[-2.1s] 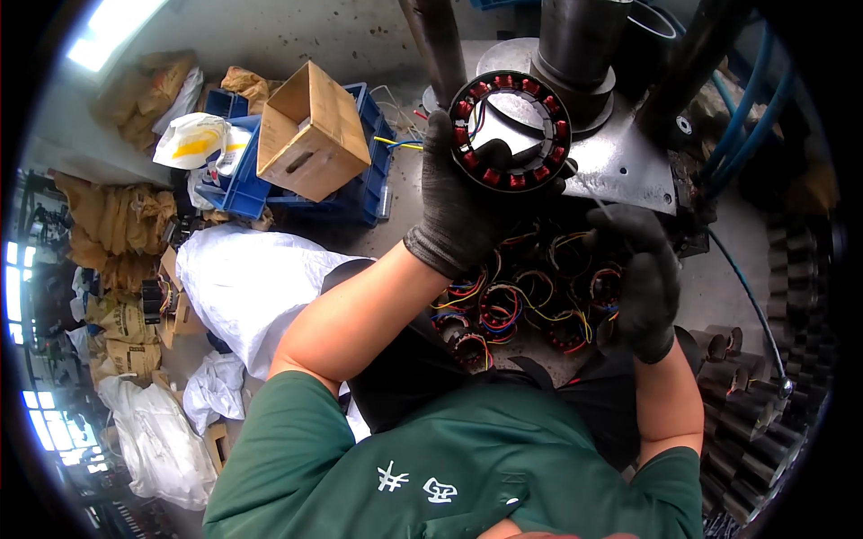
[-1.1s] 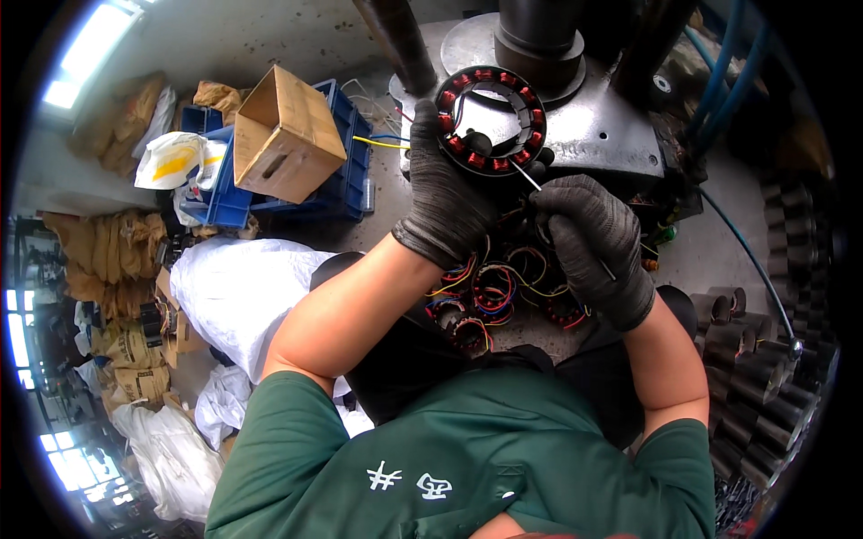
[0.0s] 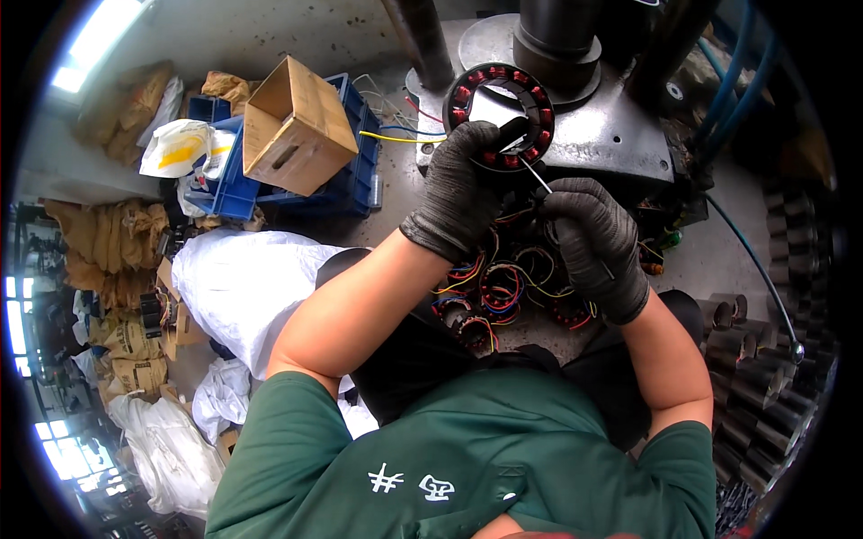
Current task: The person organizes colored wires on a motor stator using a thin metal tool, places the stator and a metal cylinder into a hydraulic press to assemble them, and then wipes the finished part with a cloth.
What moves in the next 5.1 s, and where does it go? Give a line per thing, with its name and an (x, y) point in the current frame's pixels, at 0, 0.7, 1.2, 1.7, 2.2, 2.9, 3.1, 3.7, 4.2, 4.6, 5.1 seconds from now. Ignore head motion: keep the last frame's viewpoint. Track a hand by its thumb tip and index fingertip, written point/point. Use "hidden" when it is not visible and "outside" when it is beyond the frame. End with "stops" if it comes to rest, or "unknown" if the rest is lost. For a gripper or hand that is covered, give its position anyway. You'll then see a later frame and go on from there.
motor stator with red coils and colored wires: (499, 117) (495, 119) (499, 124) (503, 120) (503, 137) (496, 122) (494, 123) (497, 126) (505, 126) (509, 126) (503, 133)
thin metal tool: (550, 193) (545, 195) (575, 181) (582, 188) (570, 201) (583, 194) (579, 192) (568, 199) (635, 179) (604, 213) (587, 204)
left hand: (490, 130)/(512, 125) (475, 118)/(508, 118) (483, 131)/(512, 132) (490, 145)/(498, 151) (479, 141)/(513, 138) (482, 143)/(526, 130) (476, 140)/(515, 130) (477, 142)/(517, 133) (500, 156)/(517, 122) (502, 163)/(515, 114) (482, 149)/(528, 138)
right hand: (560, 218)/(548, 203) (550, 220)/(540, 206) (586, 219)/(574, 196) (604, 209)/(585, 198) (586, 219)/(570, 205) (602, 217)/(583, 196) (598, 216)/(580, 195) (574, 222)/(568, 206) (663, 193)/(642, 171) (627, 230)/(609, 217) (602, 221)/(587, 207)

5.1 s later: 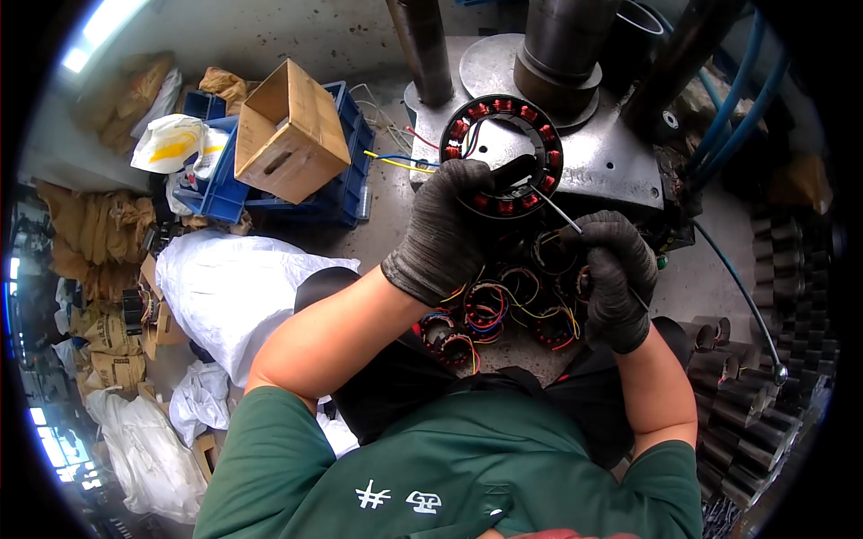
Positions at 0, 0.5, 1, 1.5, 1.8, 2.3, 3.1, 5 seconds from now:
motor stator with red coils and colored wires: (502, 156) (501, 162) (498, 161) (496, 164) (498, 161) (513, 171) (552, 192) (499, 148)
thin metal tool: (580, 232) (579, 230) (572, 232) (571, 231) (575, 235) (609, 172) (632, 231) (581, 224)
left hand: (480, 172)/(525, 162) (477, 168)/(493, 181) (475, 172)/(488, 184) (470, 159)/(503, 159) (471, 165)/(485, 183) (489, 183)/(525, 176) (484, 147)/(550, 170) (500, 183)/(512, 163)
right hand: (594, 248)/(580, 235) (595, 243)/(576, 233) (585, 253)/(572, 238) (581, 254)/(571, 242) (589, 255)/(577, 242) (616, 208)/(610, 178) (587, 212)/(592, 197) (596, 245)/(582, 225)

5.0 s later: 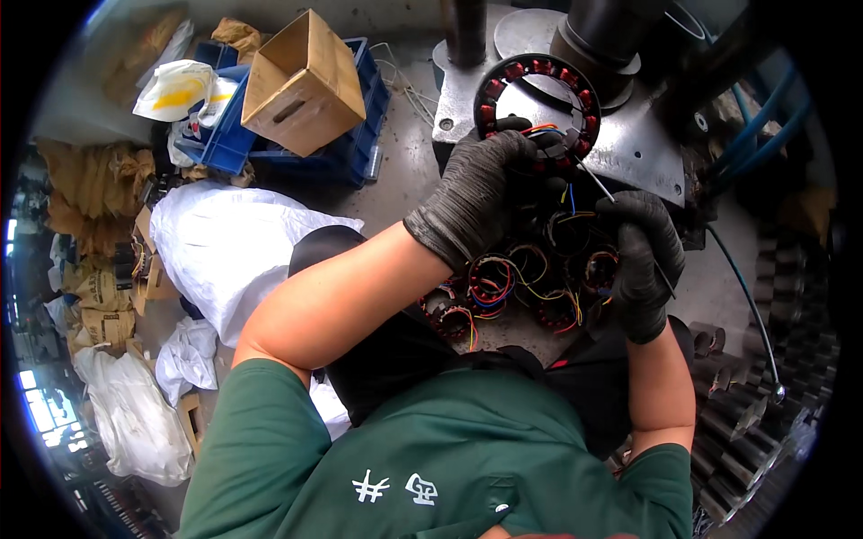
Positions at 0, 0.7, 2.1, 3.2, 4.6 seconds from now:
motor stator with red coils and colored wires: (537, 115) (565, 130) (547, 122) (547, 131) (616, 190)
thin metal tool: (616, 205) (592, 197) (653, 198) hidden hidden
left hand: (536, 150)/(546, 132) (557, 168)/(540, 124) (542, 158)/(548, 135) (532, 169)/(534, 129) (570, 184)/(568, 145)
right hand: (629, 228)/(616, 206) (595, 215)/(587, 197) (663, 225)/(656, 207) (679, 163)/(680, 154) (670, 193)/(612, 160)

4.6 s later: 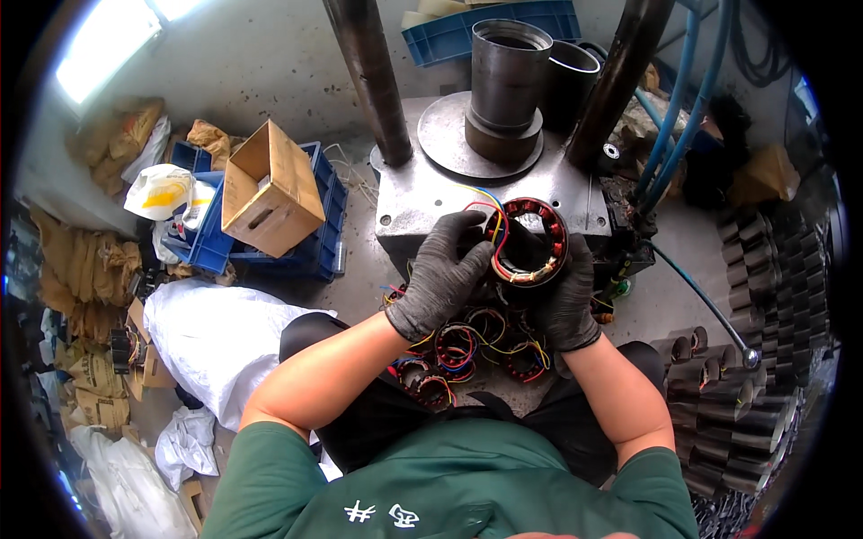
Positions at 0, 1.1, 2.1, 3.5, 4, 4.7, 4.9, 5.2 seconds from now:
motor stator with red coils and colored wires: (527, 243) (536, 243) (508, 18) (505, 20) (508, 16) stops
left hand: (487, 249)/(482, 217) (526, 300)/(522, 256) (518, 50)/(513, 33) (513, 50)/(492, 24) (504, 47)/(495, 26) (511, 50)/(501, 25) (511, 49)/(498, 26) (494, 36)/(473, 15)
right hand: (575, 230)/(519, 219) (599, 221)/(509, 224) (567, 216)/(521, 223) (473, 358)/(478, 334) (477, 350)/(483, 320) (481, 344)/(485, 318) (486, 345)/(488, 318) (504, 326)/(507, 310)

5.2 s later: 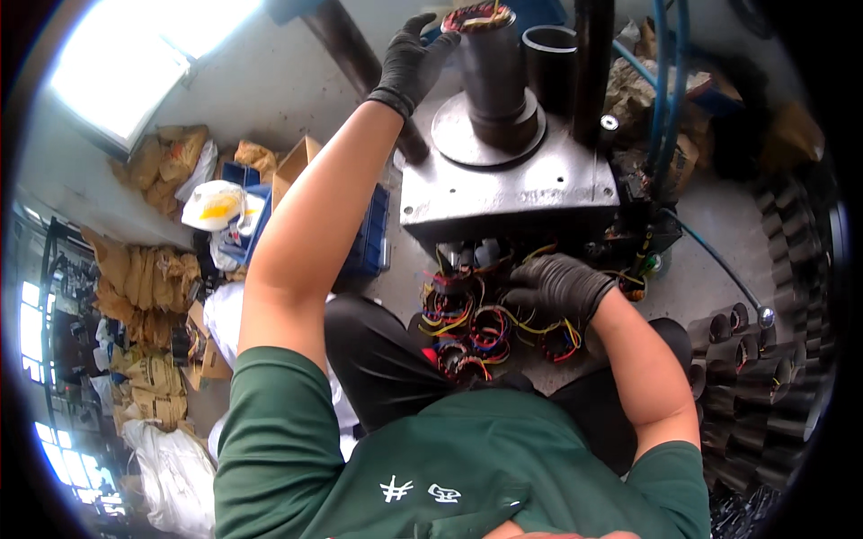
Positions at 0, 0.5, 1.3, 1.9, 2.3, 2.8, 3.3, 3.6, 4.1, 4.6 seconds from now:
shiny steel cylinder: hidden hidden hidden hidden hidden hidden (372, 421) (263, 299) (500, 254) (491, 216)
gray wrapping paper: hidden hidden hidden hidden hidden hidden (370, 421) (256, 302) (507, 256) (502, 230)
white woven sack with red print: hidden (328, 444) (334, 471) (330, 468) (337, 461) (340, 458) (291, 456) stops
left hand: (459, 40)/(441, 25) (381, 239)/(378, 221) (368, 404)/(361, 402) (398, 343)/(396, 338) (353, 417)/(344, 412) (340, 424)/(342, 424) (360, 424)/(343, 417) (264, 333)/(246, 311) (487, 282)/(478, 218) (446, 250)/(435, 231)
right hand: (512, 300)/(518, 286) (518, 330)/(513, 301) (642, 285)/(646, 288) (648, 254)/(645, 252) (651, 252)/(648, 248) (635, 260)/(632, 257) (573, 297)/(571, 285) (486, 296)/(475, 274) (543, 240)/(518, 238) (558, 202)/(534, 201)

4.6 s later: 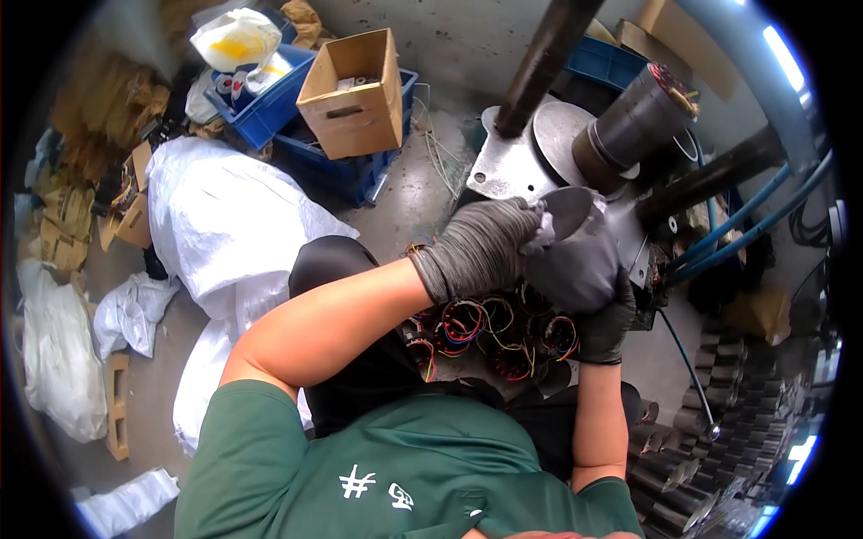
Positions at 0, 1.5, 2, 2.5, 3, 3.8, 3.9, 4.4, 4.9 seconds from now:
shiny steel cylinder: (570, 243) (533, 146) stops
gray wrapping paper: (577, 263) (582, 303) (590, 308) (587, 331) (585, 325) (542, 335) (551, 338) (554, 369) (575, 373)
cylinder wrapped in gray paper: hidden hidden hidden hidden hidden (266, 176) (419, 161) (557, 302) (569, 308)
white woven sack with red print: (209, 377) (209, 377) (209, 377) (246, 396) (246, 386) (220, 366) stops
left hand: (534, 252)/(532, 227) (599, 307)/(613, 276) (560, 271)/(571, 231) (284, 381)/(283, 387) (220, 383)/(209, 375) (238, 240)/(227, 199) (380, 234)/(381, 180) (537, 272)/(549, 251) (531, 292)/(550, 289)
right hand: (624, 269)/(598, 250) (598, 286)/(582, 261) (620, 295)/(606, 278) (617, 307)/(609, 290) (613, 308)/(595, 302) (574, 327)/(568, 281) (585, 325)/(580, 283) (573, 343)/(574, 302) (592, 341)/(596, 310)

